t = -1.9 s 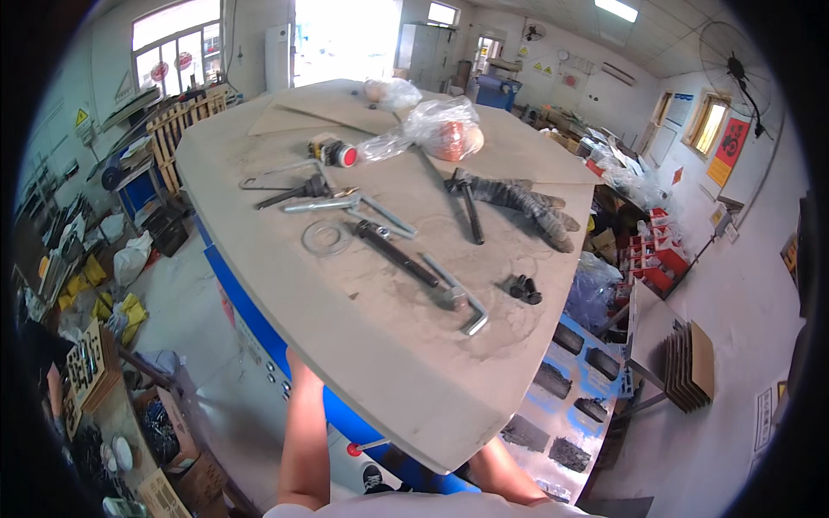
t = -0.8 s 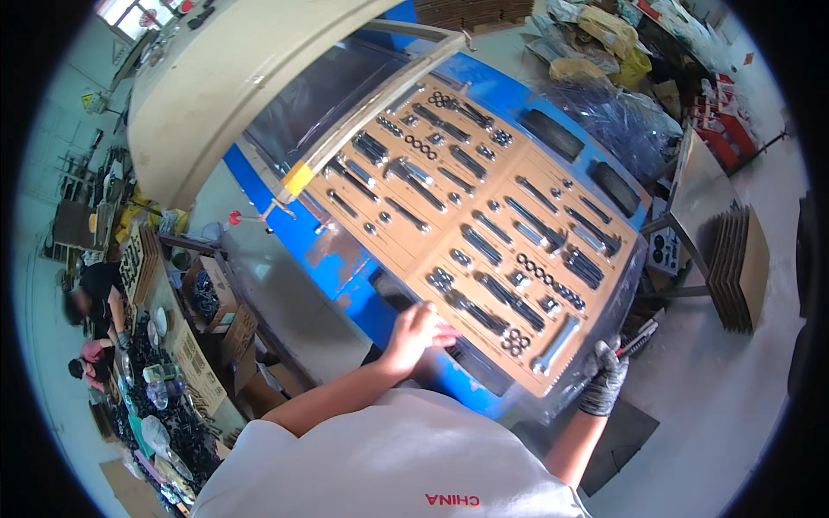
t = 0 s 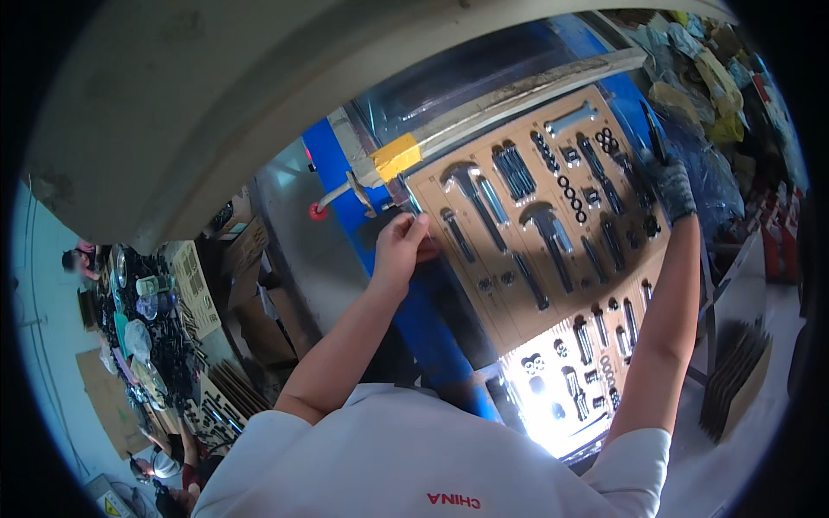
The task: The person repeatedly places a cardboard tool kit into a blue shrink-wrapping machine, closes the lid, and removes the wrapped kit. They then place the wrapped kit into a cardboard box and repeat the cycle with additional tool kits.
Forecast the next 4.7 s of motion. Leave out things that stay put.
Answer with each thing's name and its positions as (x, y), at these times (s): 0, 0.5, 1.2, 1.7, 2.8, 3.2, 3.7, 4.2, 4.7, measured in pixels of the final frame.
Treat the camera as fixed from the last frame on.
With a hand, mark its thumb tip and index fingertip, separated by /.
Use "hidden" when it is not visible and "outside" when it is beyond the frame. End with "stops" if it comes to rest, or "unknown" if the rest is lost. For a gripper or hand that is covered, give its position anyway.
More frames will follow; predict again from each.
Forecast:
black utility knife: (653, 135) (658, 145) (481, 121) hidden (354, 264) (493, 230) hidden hidden hidden
double cardboard tool kit: (560, 265) (542, 242) (539, 258) stops
metal film frame with red-knob lever: (392, 161) (392, 161) (388, 166) (331, 192) (299, 170) stops
left hand: (426, 217)/(434, 225) (425, 221)/(427, 236) (291, 148)/(297, 155) (303, 125)/(305, 148) (288, 118)/(296, 114) (313, 121)/(314, 121) (206, 349)/(207, 347) (266, 432)/(273, 429) (264, 428)/(268, 422)
right hand: (641, 150)/(647, 151) (642, 155)/(644, 161) (475, 106)/(493, 112) (449, 174)/(456, 156) (369, 278)/(378, 254) (502, 275)/(511, 254) (232, 268)/(231, 266) (192, 375)/(192, 372) (201, 381)/(205, 378)

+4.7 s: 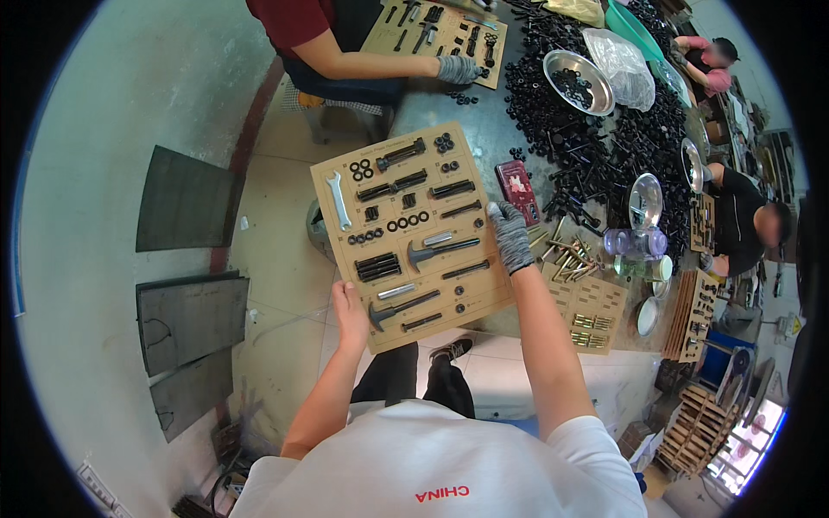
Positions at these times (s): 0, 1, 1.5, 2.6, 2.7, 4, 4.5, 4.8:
double cardboard tool kit: (412, 236) (557, 342) (582, 469) outside outside outside (484, 508) (483, 513)
left hand: (346, 283)/(352, 283) (493, 311)/(489, 310) (591, 431)/(585, 429) outside outside outside outside outside
right hand: (489, 205)/(486, 207) (589, 375)/(581, 371) (564, 498)/(561, 492) outside outside outside stops

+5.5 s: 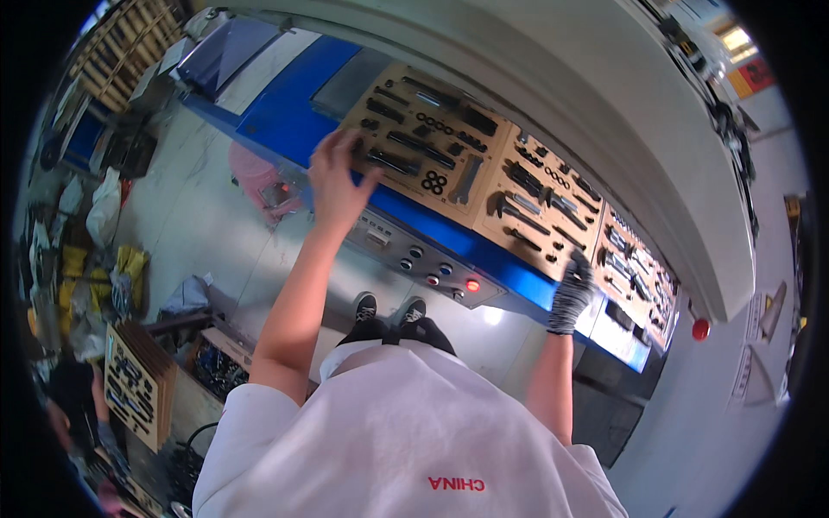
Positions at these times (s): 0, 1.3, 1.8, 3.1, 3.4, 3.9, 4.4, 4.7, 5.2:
black utility knife: hidden hidden hidden (638, 292) (638, 292) (638, 292) (647, 332) (636, 353) (670, 264)
double cardboard tool kit: (637, 276) (637, 276) (637, 276) (619, 258) (658, 283) (662, 272) (664, 281) (661, 286) (686, 303)
double cardboard tool kit: (482, 175) (493, 147) (521, 142) stops
clear plastic film strip: hidden hidden hidden hidden hidden hidden (630, 343) (628, 353) (689, 330)
left hand: (366, 168)/(347, 135) (365, 119)/(347, 103) (428, 288)/(425, 274) (539, 260)/(533, 253) (545, 288)/(539, 283) (621, 363)/(619, 359) (622, 363)/(622, 356) (624, 361)/(625, 354) (682, 351)/(684, 345)
right hand: (571, 260)/(574, 252) (581, 253)/(586, 245) (580, 256)/(590, 250) (663, 334)/(665, 330) (663, 307)/(661, 301) (662, 210)/(660, 203) (653, 327)/(646, 326) (644, 347)/(639, 339) (671, 265)/(667, 255)

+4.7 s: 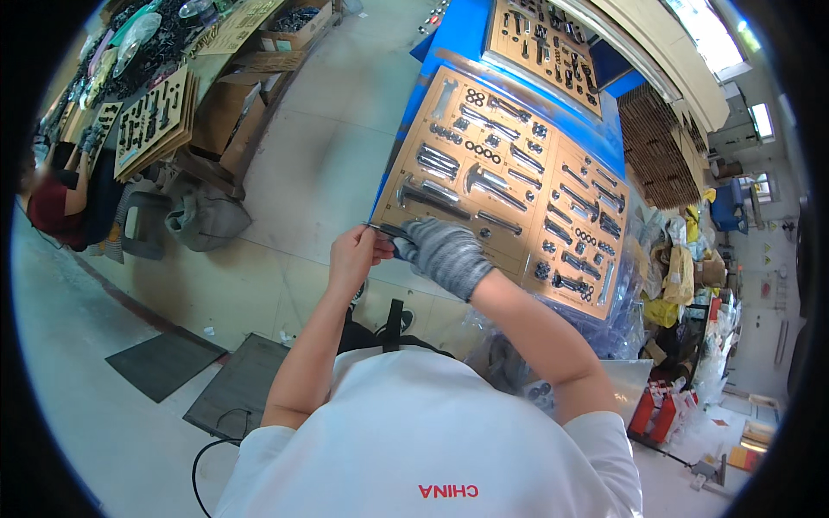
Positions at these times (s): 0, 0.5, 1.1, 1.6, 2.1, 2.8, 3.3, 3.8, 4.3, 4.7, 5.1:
black utility knife: (392, 233) (557, 293) (584, 286) (452, 98) (508, 120) (637, 196) (627, 199) (629, 194) (628, 335) (626, 286) (552, 153)
double cardboard tool kit: (525, 192) (539, 203) (547, 209) (517, 202) (518, 210) (518, 210) (518, 210) (518, 210) (518, 210) (518, 210) (496, 216)
clear plastic film strip: (386, 243) (483, 332) hidden hidden hidden hidden hidden hidden hidden hidden hidden
long clear plastic film strip: hidden hidden hidden (518, 113) (493, 89) (526, 119) (625, 195) (625, 200) (682, 218) (611, 177) hidden
left hand: (372, 229)/(384, 239) (430, 322)/(443, 335) (379, 163)/(376, 160) (426, 74)/(418, 86) (441, 65)/(433, 71) (419, 47)/(413, 47) (628, 170)/(611, 159) (628, 179)/(619, 162) (695, 267)/(706, 271) (597, 213)/(604, 199) (394, 156)/(388, 156)
right hand: (407, 244)/(418, 239) (555, 301)/(562, 293) (587, 297)/(590, 285) (460, 103)/(468, 104) (522, 128)/(523, 126) (638, 203)/(640, 199) (627, 204)/(628, 196) (631, 205)/(631, 197) (607, 359)/(600, 345) (611, 304)/(615, 280) (555, 164)/(560, 144)

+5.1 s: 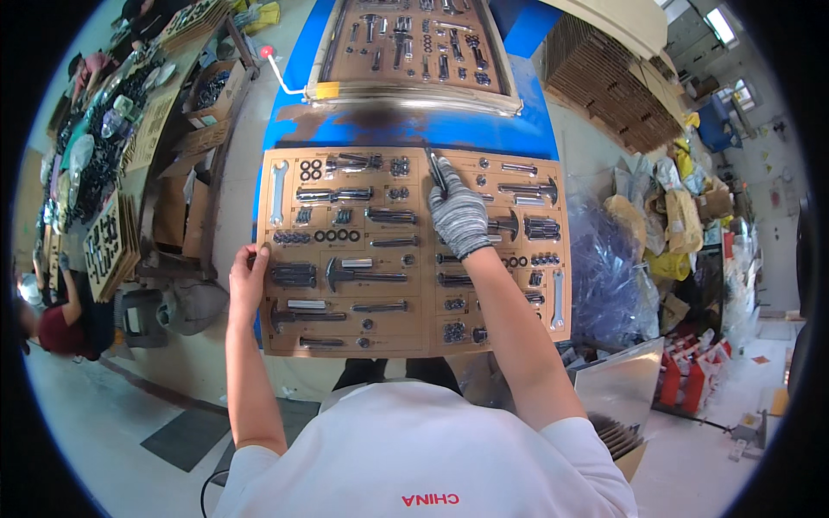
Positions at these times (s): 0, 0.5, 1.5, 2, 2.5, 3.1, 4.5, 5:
black utility knife: (438, 174) (441, 279) (576, 258) (582, 360) (593, 416) (645, 453) (380, 267) (391, 257)
double cardboard tool kit: (417, 253) (418, 255) (474, 242) (490, 249) (536, 359) (585, 478) hidden (596, 490)
left hand: (262, 251)/(260, 250) (259, 248)/(260, 244) (404, 235)/(400, 230) (480, 129)/(464, 110) (542, 263)/(527, 273) (559, 501)/(540, 505) outside (262, 151)/(274, 159)
right hand: (438, 189)/(442, 160) (439, 301)/(442, 272) (558, 265)/(554, 271) (568, 334)/(567, 334) (580, 414)/(574, 411) (635, 456)/(633, 456) (357, 278)/(361, 274) (372, 251)/(377, 251)

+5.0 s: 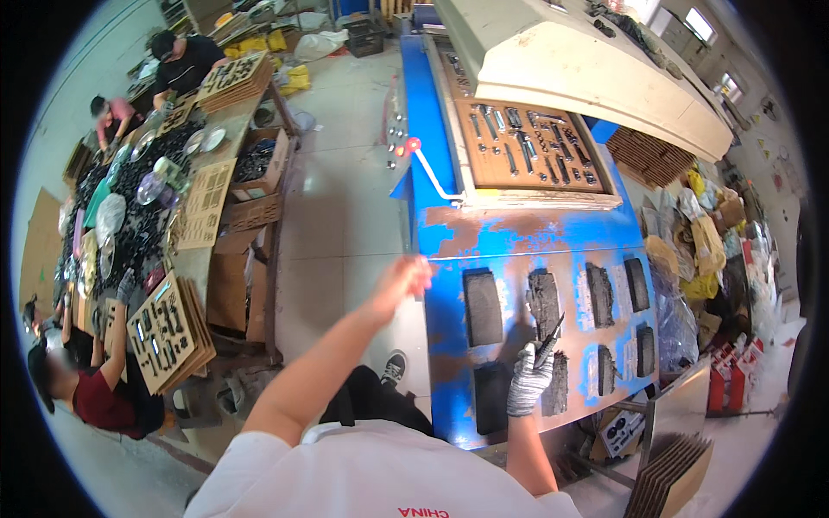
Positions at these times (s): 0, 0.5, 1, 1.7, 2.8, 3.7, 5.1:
black utility knife: (548, 347) (557, 240) hidden hidden (586, 341) (653, 399) (545, 193)
double cardboard tool kit: (521, 136) (521, 136) (521, 136) hidden (542, 226) (555, 310) (569, 296)
metal film frame with red-knob lever: (473, 199) (474, 148) (501, 211) (457, 213) (484, 182) (468, 164) (484, 194)
left hand: (418, 258)/(425, 266) (399, 70)/(423, 78) (456, 120)/(473, 146) (453, 74)/(461, 81) (463, 172)/(474, 176) (463, 223)/(456, 242) (416, 154)/(416, 150)
right hand: (531, 345)/(533, 344) (532, 233)/(537, 235) (561, 223)/(562, 225) (558, 257)/(555, 260) (557, 325)/(559, 336) (627, 402)/(639, 403) (542, 189)/(550, 198)

